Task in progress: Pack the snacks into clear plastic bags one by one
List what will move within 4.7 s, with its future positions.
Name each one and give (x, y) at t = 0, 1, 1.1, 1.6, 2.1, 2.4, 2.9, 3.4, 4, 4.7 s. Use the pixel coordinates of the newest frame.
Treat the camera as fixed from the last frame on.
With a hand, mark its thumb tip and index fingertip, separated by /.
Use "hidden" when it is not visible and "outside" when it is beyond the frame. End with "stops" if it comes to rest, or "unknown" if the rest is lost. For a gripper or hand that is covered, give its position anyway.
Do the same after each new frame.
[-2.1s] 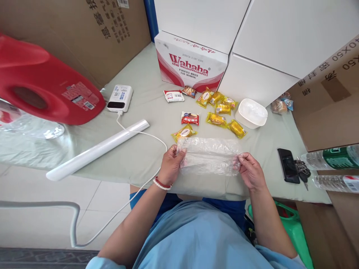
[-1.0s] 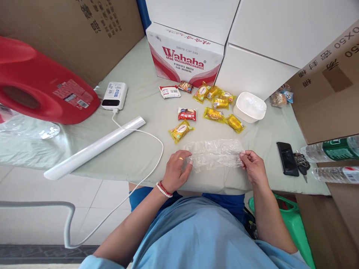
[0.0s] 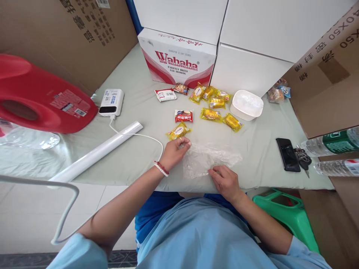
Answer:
white and red snack packet: (166, 95) (166, 95) (166, 95) (166, 95) (166, 95) (168, 96) (201, 157) stops
dark brown snack packet: (181, 89) (181, 89) (181, 89) (181, 89) (181, 89) (181, 89) (181, 89) (179, 91) (206, 150) (201, 154)
left hand: (190, 143)/(189, 146) (200, 159)/(197, 154) (198, 161)/(197, 154) (190, 158)/(188, 143) stops
right hand: (214, 172)/(207, 172) (211, 197)/(205, 193) (212, 199)/(204, 194) (221, 145)/(221, 136) (169, 102)/(161, 87) (170, 104)/(167, 91) (199, 159)/(193, 146) (183, 92)/(182, 89) (202, 144)/(199, 149) (202, 162)/(197, 147)

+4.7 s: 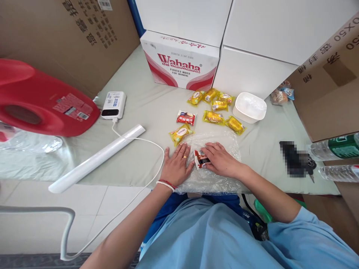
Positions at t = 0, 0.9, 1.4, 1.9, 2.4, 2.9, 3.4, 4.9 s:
clear plastic sheet: (212, 164) (212, 164) (212, 164) (210, 163) (207, 164) (207, 153) (205, 152) (205, 160)
left hand: (193, 161)/(191, 146) (193, 160)/(190, 146) (192, 159)/(190, 146) (190, 160)/(189, 144) (182, 187)/(189, 180) (182, 151)/(179, 158) (173, 153)/(170, 147) (166, 154)/(171, 149)
right hand: (204, 166)/(200, 151) (206, 166)/(206, 145) (242, 176)/(237, 173) (227, 186)/(224, 186) (231, 178)/(229, 179) (231, 156)/(229, 158) (229, 151)/(227, 150) (210, 167)/(198, 166)

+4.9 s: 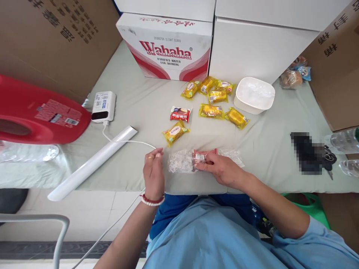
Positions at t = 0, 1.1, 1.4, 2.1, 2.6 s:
clear plastic sheet: (203, 160) (213, 155) (212, 156) (203, 155) (227, 159)
white and red snack packet: (204, 158) (205, 154) (206, 154) (203, 154) (226, 160)
left hand: (157, 158)/(164, 151) (208, 173)/(213, 159) (209, 171)/(214, 159) (202, 159)/(200, 156) (229, 189)/(236, 180)
right hand: (207, 169)/(194, 168) (226, 153)/(229, 148) (225, 155)/(228, 157) (208, 157)/(202, 147) (226, 166)/(223, 161)

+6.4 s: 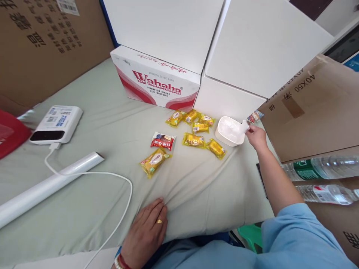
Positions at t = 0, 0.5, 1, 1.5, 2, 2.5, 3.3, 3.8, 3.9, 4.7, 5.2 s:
clear plastic sheet: (242, 128) (189, 195) (199, 202) (206, 204) (201, 200) (195, 197) (185, 205) (191, 206) (191, 207) (181, 203) (183, 199)
left hand: (162, 214)/(169, 209) (192, 195)/(185, 184) (177, 185)/(175, 188) (197, 203)/(195, 198) (180, 187)/(178, 188) (185, 198)/(185, 198) (178, 192)/(178, 195) (169, 190)/(171, 193) (167, 189)/(171, 193) (154, 187)/(154, 193) (156, 189)/(157, 193)
right hand: (245, 131)/(244, 131) (192, 193)/(195, 198) (207, 191)/(205, 191) (209, 195)/(208, 197) (216, 180)/(217, 184) (193, 187)/(194, 178) (203, 195)/(201, 195) (209, 191)/(215, 174) (208, 189)/(212, 175) (218, 195)/(213, 189) (202, 199)/(205, 168)

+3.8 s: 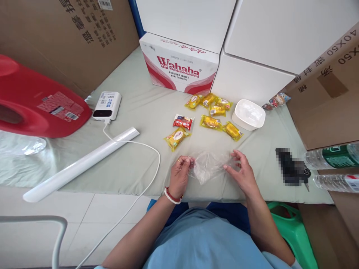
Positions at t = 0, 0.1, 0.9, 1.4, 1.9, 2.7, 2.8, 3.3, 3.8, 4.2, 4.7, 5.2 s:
clear plastic sheet: (209, 167) (208, 167) (200, 162) (202, 160) (202, 165) (204, 175) stops
yellow snack packet: (232, 131) (232, 131) (232, 131) (232, 131) (232, 131) (232, 131) (232, 131) (225, 140) (200, 174) stops
yellow snack packet: (211, 123) (211, 123) (211, 123) (211, 123) (211, 123) (211, 123) (211, 123) (211, 123) (211, 123) (214, 125) (200, 174) (199, 171)
left hand: (189, 158)/(191, 162) (187, 158)/(190, 163) (177, 155)/(177, 161) (179, 157)/(179, 162) (178, 146)/(177, 153) (182, 175)/(183, 159) (184, 177)/(184, 159) (187, 179)/(185, 160) (185, 177)/(186, 159) (185, 177)/(186, 160) (180, 176)/(183, 160) (174, 185)/(179, 171)
right hand: (224, 165)/(230, 153) (223, 163)/(227, 153) (232, 168)/(227, 164) (217, 169)/(221, 145) (222, 190)/(212, 194) (218, 175)/(214, 165) (227, 160)/(224, 151) (221, 146)/(223, 134) (206, 147)/(205, 136) (215, 131)/(213, 121) (205, 188)/(201, 168) (207, 176)/(195, 164)

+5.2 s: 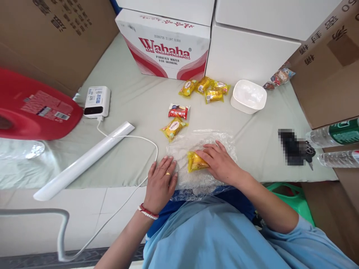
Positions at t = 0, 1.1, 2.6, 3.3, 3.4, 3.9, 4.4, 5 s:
clear plastic sheet: (202, 164) (202, 164) (203, 148) (207, 146) (208, 147) (207, 145) (205, 146) (200, 145)
yellow snack packet: (198, 164) (198, 164) (198, 164) (207, 157) (208, 158) (210, 157) (209, 155) (204, 156)
yellow snack packet: (199, 159) (198, 159) (202, 153) (206, 154) (208, 155) (209, 155) (209, 159) (204, 155)
left hand: (175, 175)/(178, 161) (172, 177)/(174, 163) (177, 166)/(178, 169) (201, 163)/(207, 155) (203, 160)/(207, 157) (206, 162)/(202, 163) (201, 159)/(202, 162) (201, 160)/(202, 159)
right hand: (207, 164)/(194, 152) (200, 172)/(194, 149) (221, 166)/(221, 168) (217, 157)/(220, 165) (216, 158)/(220, 166) (221, 156)/(223, 162) (229, 162)/(226, 154) (208, 160)/(203, 158)

